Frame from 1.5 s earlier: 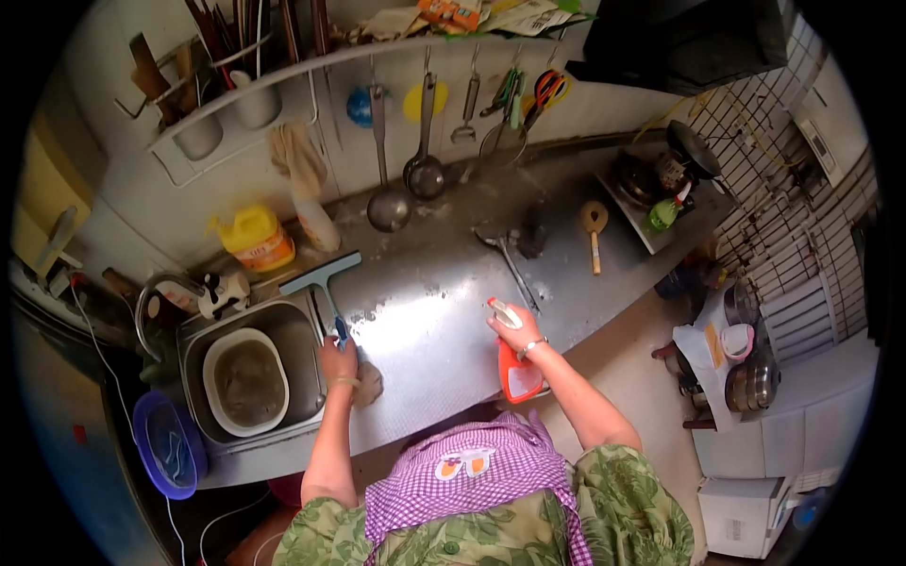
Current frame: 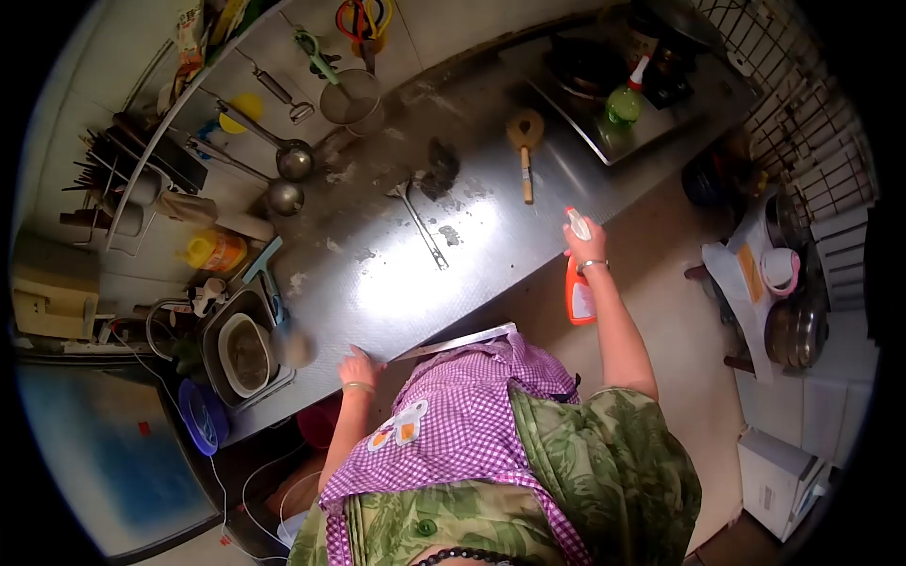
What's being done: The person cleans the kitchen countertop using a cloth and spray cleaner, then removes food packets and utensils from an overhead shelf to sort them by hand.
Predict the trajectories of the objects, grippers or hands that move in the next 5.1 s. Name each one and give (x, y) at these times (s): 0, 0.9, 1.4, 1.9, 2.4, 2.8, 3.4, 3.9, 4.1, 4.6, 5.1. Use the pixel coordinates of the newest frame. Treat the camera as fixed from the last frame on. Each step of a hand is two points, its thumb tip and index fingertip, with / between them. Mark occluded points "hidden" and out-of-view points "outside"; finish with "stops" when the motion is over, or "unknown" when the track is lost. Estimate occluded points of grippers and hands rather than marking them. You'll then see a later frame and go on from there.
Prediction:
orange spray bottle: (579, 283) (534, 288) (518, 318) (452, 309) (343, 277) (330, 272) (336, 268) stops
stack of large food packets: (205, 31) (205, 31) (205, 31) (205, 31) (205, 31) (205, 31) (205, 31) (218, 12) stops
left hand: (384, 366)/(348, 345) (382, 366)/(347, 345) (384, 368)/(348, 346) (384, 367)/(349, 349) (383, 368)/(347, 351) (384, 365)/(353, 348) (139, 210)/(117, 205) (172, 104)/(160, 79) (169, 101)/(160, 78) (149, 96)/(147, 91) (156, 87)/(147, 92)
right hand: (566, 227)/(573, 222) (491, 251)/(496, 247) (469, 293)/(473, 287) (394, 292)/(402, 287) (303, 274)/(306, 265) (307, 289)/(301, 252) (288, 47)/(299, 38) outside outside outside outside

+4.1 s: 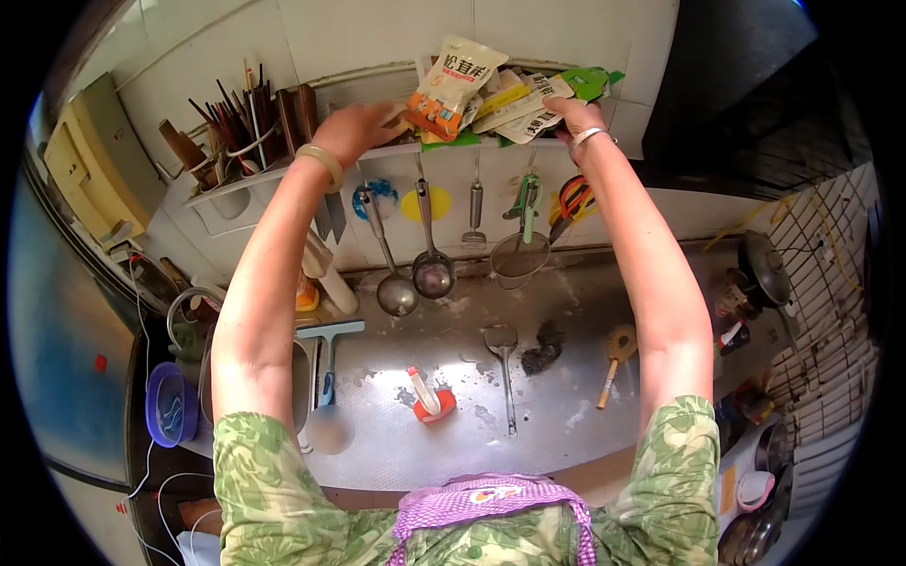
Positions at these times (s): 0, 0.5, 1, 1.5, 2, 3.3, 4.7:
stack of large food packets: (493, 99) (487, 102) (496, 101) (508, 96) (499, 90) (514, 199) (450, 547)
left hand: (386, 140)/(388, 102) (367, 110)/(364, 100) (380, 108)/(365, 102) (470, 108)/(433, 69) (468, 112)/(433, 67) (434, 275)/(398, 203) outside
right hand: (544, 96)/(556, 95) (543, 99)/(545, 98) (529, 84)/(532, 87) (526, 85)/(525, 87) (501, 83)/(499, 80) (540, 242)/(513, 221) outside/(463, 561)

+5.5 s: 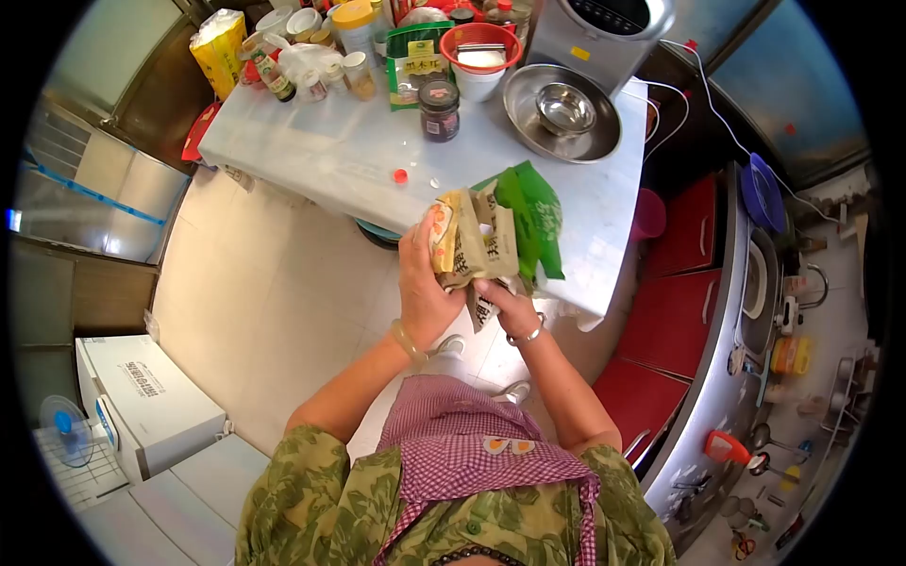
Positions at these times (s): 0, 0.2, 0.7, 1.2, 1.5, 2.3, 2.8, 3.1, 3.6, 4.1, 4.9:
stack of large food packets: (495, 231) (470, 197) (480, 154) (474, 165) (486, 171) (486, 171) (486, 171) hidden hidden hidden hidden
left hand: (469, 272)/(431, 215) (452, 225)/(418, 179) (460, 186)/(429, 140) (451, 202)/(421, 149) (444, 208)/(414, 154) (594, 402)/(592, 398) (637, 423)/(635, 418) (646, 396)/(645, 391) (651, 350)/(646, 351) (656, 355)/(650, 356) (656, 358)/(650, 357)
right hand: (477, 283)/(481, 251) (457, 233)/(462, 216) (471, 169)/(487, 164) (472, 185)/(477, 187) (473, 212)/(472, 213) (605, 443)/(604, 438) (669, 531)/(670, 526) (719, 548)/(721, 544) unknown

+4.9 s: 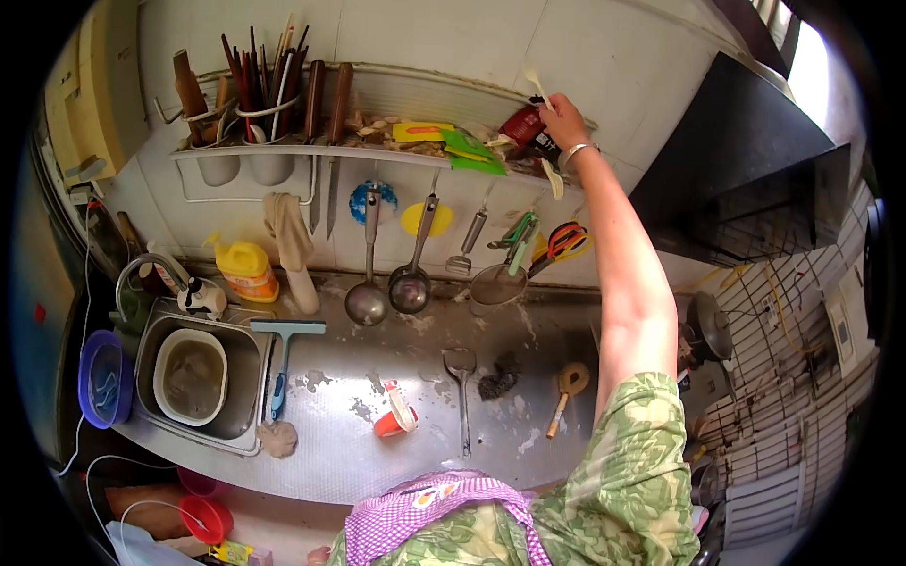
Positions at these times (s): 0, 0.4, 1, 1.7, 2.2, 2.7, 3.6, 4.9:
white plastic forks: (538, 88) (506, 139) (499, 148) (472, 131) (509, 99) (468, 112) (484, 102) (465, 231)
green and yellow sachets: (471, 151) (471, 151) (471, 151) (471, 151) (471, 151) (470, 152) (481, 130) (376, 313)
left hand: (328, 535)/(330, 537) (327, 535)/(330, 537) (336, 545)/(330, 541) (326, 539)/(331, 539) (328, 543)/(334, 542) (326, 539)/(333, 541) (282, 515)/(283, 511) (356, 339)/(359, 324)
right hand: (538, 112)/(538, 109) (523, 156)/(522, 142) (520, 169)/(522, 152) (496, 144)/(492, 126) (503, 119)/(506, 115) (487, 130)/(490, 120) (499, 125)/(496, 116) (414, 289)/(424, 284)

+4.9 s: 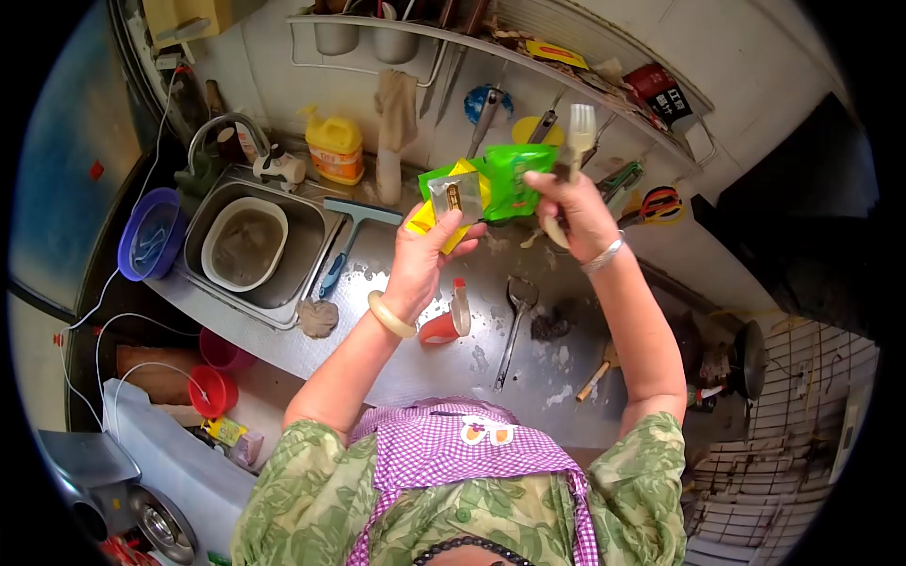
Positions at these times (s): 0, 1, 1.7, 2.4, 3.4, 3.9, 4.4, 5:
white plastic forks: (578, 153) (560, 291) (567, 338) (625, 455) hidden hidden hidden hidden
green and yellow sachets: (481, 191) (414, 266) (496, 362) (544, 391) (598, 443) (544, 424) (366, 360) (367, 309)
left hand: (455, 209)/(459, 198) (413, 276)/(410, 260) (501, 363)/(504, 350) (559, 405)/(553, 394) (619, 459)/(609, 449) (563, 443)/(553, 428) (374, 378)/(359, 357) (368, 318)/(357, 303)
right hand: (527, 176)/(538, 177) (535, 299)/(536, 292) (568, 336)/(553, 332) (627, 452)/(620, 445) (622, 485)/(621, 484) (651, 419)/(645, 414) (668, 119)/(675, 113) (668, 106)/(673, 108)

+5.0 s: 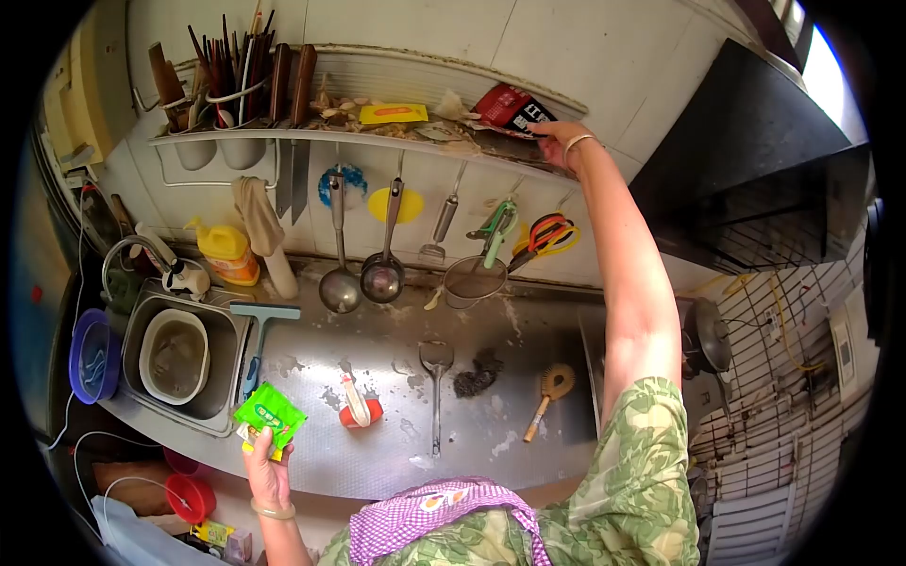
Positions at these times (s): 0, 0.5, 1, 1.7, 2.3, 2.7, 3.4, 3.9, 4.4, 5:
green and yellow sachets: (269, 417) (270, 422) (286, 410) (430, 366) (249, 408) (242, 420) (256, 408) stops
red and black sauce packets: (512, 112) (497, 105) (513, 125) (482, 287) (274, 388) (264, 400) (276, 388) stops
yellow sachet with red print: (394, 113) (394, 113) (394, 113) (394, 113) (394, 113) (394, 113) (446, 109) (432, 122) (443, 109) (423, 76)
left hand: (265, 430)/(256, 416) (265, 433)/(259, 419) (282, 425)/(274, 408) (423, 392)/(432, 350) (247, 431)/(243, 406) (242, 440)/(240, 420) (252, 427)/(247, 405) stops
right hand: (529, 129)/(537, 128) (517, 125)/(518, 117) (560, 127)/(556, 117) (551, 283)/(541, 268) (537, 158)/(534, 141) (525, 141)/(527, 134) (465, 113)/(461, 102) (440, 142)/(432, 118) (469, 111)/(464, 101) (442, 101)/(439, 76)

